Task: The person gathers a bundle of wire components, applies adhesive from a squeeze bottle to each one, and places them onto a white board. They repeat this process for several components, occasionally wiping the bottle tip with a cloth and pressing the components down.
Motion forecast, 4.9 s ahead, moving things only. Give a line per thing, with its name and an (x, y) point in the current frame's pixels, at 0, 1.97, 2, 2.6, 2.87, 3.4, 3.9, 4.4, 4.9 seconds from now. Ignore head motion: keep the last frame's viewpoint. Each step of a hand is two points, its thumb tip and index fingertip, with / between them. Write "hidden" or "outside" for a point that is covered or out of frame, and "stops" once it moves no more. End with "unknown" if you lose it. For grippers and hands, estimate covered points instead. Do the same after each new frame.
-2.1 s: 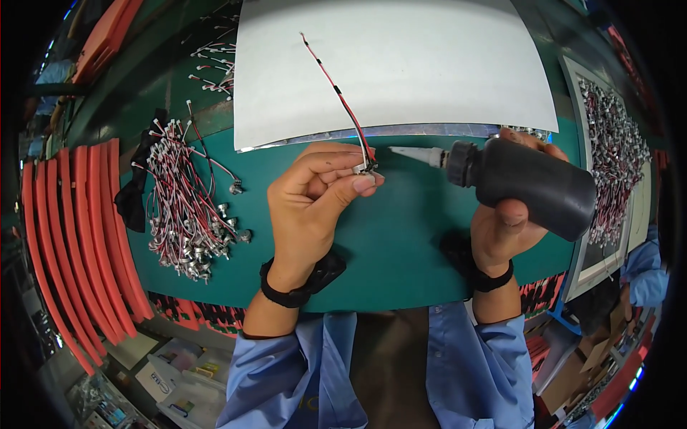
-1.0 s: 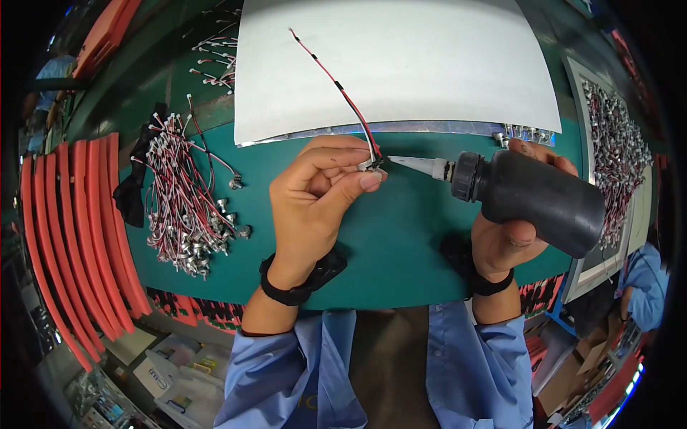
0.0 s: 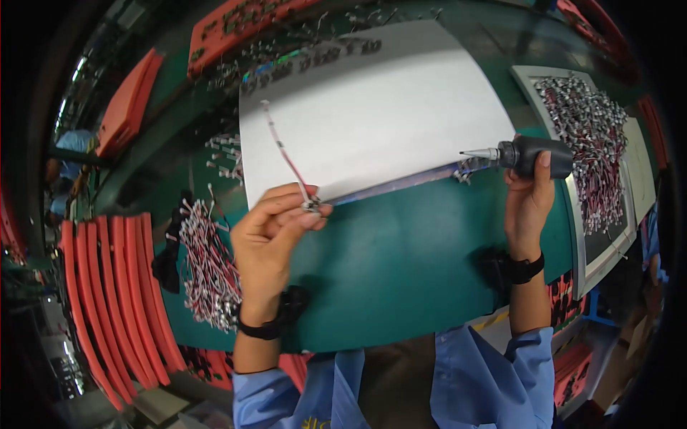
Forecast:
black squeeze glue bottle: (531, 157) (537, 155) (536, 154) (457, 166) (468, 168) (483, 184) (474, 212) stops
red and white wire component with metal end: (234, 233) (234, 233) (234, 233) (235, 220) (255, 189) (312, 194) (321, 192) stops
left hand: (308, 214)/(305, 193) (227, 302)/(225, 297) (229, 305)/(226, 301) (263, 253)/(255, 246) (289, 224)/(288, 209) (360, 232)/(359, 220) (370, 239)/(364, 228) stops
right hand: (552, 157)/(529, 140) (559, 153)/(538, 137) (557, 151)/(535, 136) (470, 162)/(447, 147) (481, 164)/(459, 141) (502, 189)/(480, 146) (468, 245)/(484, 161) (462, 242)/(479, 159) (462, 240)/(480, 160)

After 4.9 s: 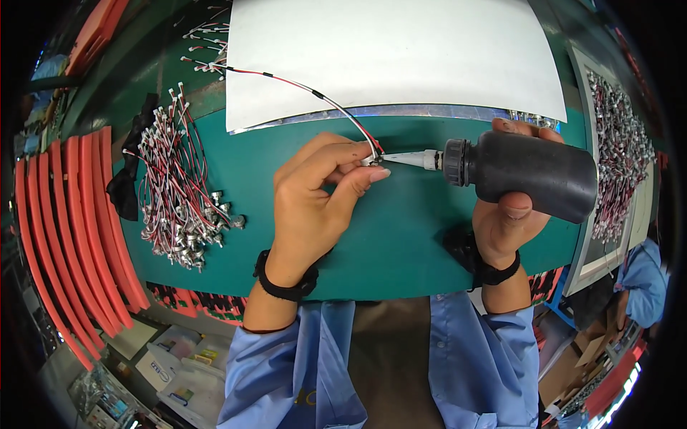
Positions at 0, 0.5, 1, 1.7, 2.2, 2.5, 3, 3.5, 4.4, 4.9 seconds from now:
black squeeze glue bottle: (523, 172) (524, 172) (534, 134) (589, 139) (590, 144) (589, 142) (590, 142) (591, 148) (591, 134) (599, 145)
red and white wire component with metal end: (319, 95) (320, 96) (312, 91) outside outside outside outside hidden hidden hidden
left hand: (373, 170)/(366, 152) (371, 171)/(367, 155) (365, 167)/(360, 151) outside outside outside outside (452, 27)/outside (241, 251)/(216, 232) (494, 52)/(480, 11)
right hand: (516, 210)/(538, 116) (514, 211)/(540, 118) (531, 144)/(540, 99) (600, 140)/(582, 130) (599, 145)/(584, 133) (598, 145)/(584, 131) (599, 144)/(582, 131) (600, 150)/(585, 134) (620, 143)/(590, 100) (614, 156)/(597, 130)

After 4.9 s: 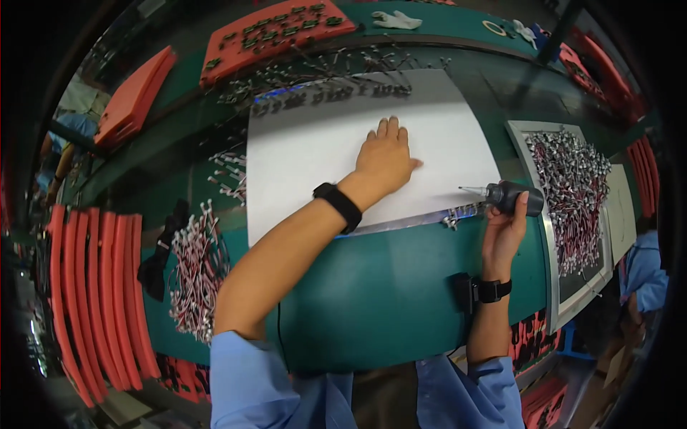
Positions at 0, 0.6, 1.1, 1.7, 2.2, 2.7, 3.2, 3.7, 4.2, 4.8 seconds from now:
black squeeze glue bottle: (512, 197) (504, 197) (502, 197) (502, 196) (508, 194) (502, 189) (497, 194) (493, 200) (470, 204) (464, 219)
red and white wire component with metal end: hidden hidden hidden hidden hidden hidden (232, 290) (225, 295) (336, 170) (342, 198)
left hand: (415, 164)/(403, 134) (432, 127)/(412, 98) (432, 128)/(411, 97) (431, 132)/(413, 100) (513, 346)/(508, 323) outside (263, 320)/(260, 307) (219, 294)/(216, 286) (300, 234)/(307, 221) (331, 245)/(339, 238)
right hand: (528, 197)/(509, 186) (519, 194)/(502, 187) (515, 194)/(498, 186) (515, 193)/(498, 185) (524, 187)/(506, 184) (517, 183)/(500, 178) (514, 190)/(498, 185) (510, 194)/(490, 189) (489, 211)/(471, 178) (478, 227)/(464, 190)

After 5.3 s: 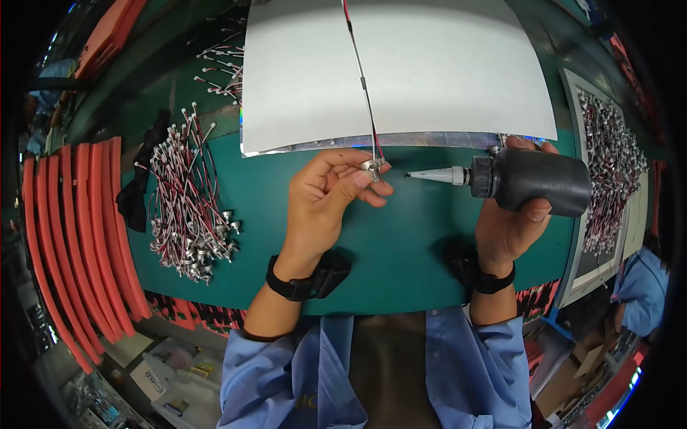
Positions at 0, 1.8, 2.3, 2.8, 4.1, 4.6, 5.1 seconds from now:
black squeeze glue bottle: (530, 180) hidden (518, 190) (568, 156) (580, 169) (581, 169) (572, 169)
red and white wire component with metal end: (364, 86) (374, 99) (369, 97) (354, 82) outside hidden hidden
left hand: (366, 174)/(370, 158) (372, 188)/(375, 172) (371, 186)/(376, 169) (369, 180)/(372, 163) outside (282, 111)/(277, 102) (222, 241)/(206, 230)

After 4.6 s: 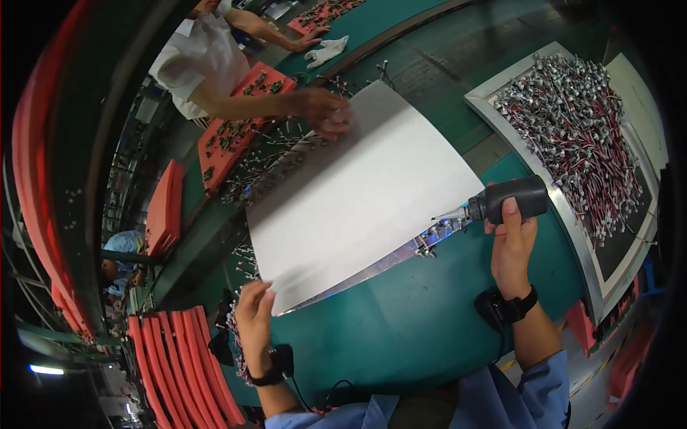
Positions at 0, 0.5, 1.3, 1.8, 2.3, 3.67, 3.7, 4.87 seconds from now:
black squeeze glue bottle: (508, 201) (483, 219) (377, 271) (382, 265) (368, 280) (355, 324) stops
red and white wire component with metal end: hidden hidden hidden (271, 330) (266, 325) (285, 288) stops
left hand: (272, 294)/(270, 288) (280, 365)/(268, 360) (285, 352)/(279, 347) (272, 359)/(267, 357) (285, 344)/(279, 342) (316, 324)/(313, 314) stops
right hand: (513, 198)/(505, 183) (491, 217)/(477, 205) (371, 276)/(368, 266) (383, 262)/(374, 250) (367, 284)/(363, 254) (342, 354)/(369, 280) stops

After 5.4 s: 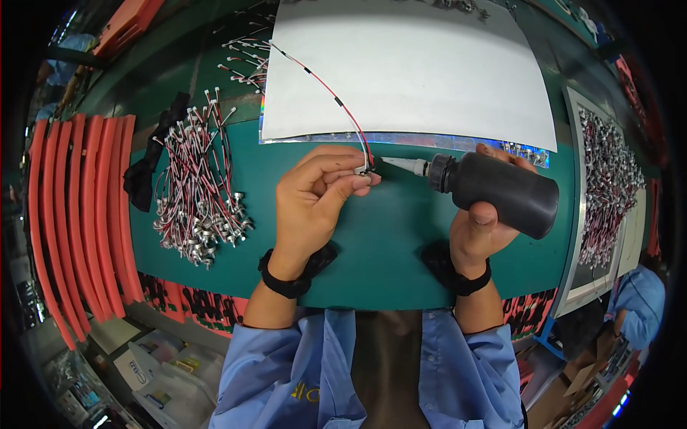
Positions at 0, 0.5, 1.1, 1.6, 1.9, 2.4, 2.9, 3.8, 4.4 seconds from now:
black squeeze glue bottle: (496, 191) (534, 151) (575, 169) (575, 172) (575, 172) (575, 169) (546, 142) (509, 146) (498, 197)
red and white wire component with metal end: (338, 101) (317, 95) outside outside (482, 5) hidden hidden hidden hidden
red and white wire component with metal end: hidden hidden hidden hidden hidden hidden hidden (244, 171) (334, 136)
left hand: (352, 176)/(360, 163) (336, 161)/(339, 143) (492, 4)/outside (477, 13)/(471, 9) (483, 6)/(474, 2) (317, 84)/(316, 66) (225, 224)/(220, 206) (273, 216)/(264, 202) (359, 195)/(363, 178)
right hand: (477, 218)/(518, 151) (548, 159)/(542, 130) (585, 172)/(569, 158) (584, 173)/(573, 160) (583, 173)/(572, 160) (583, 171)/(568, 156) (551, 142)/(538, 133) (531, 149)/(507, 121) (500, 228)/(515, 147)

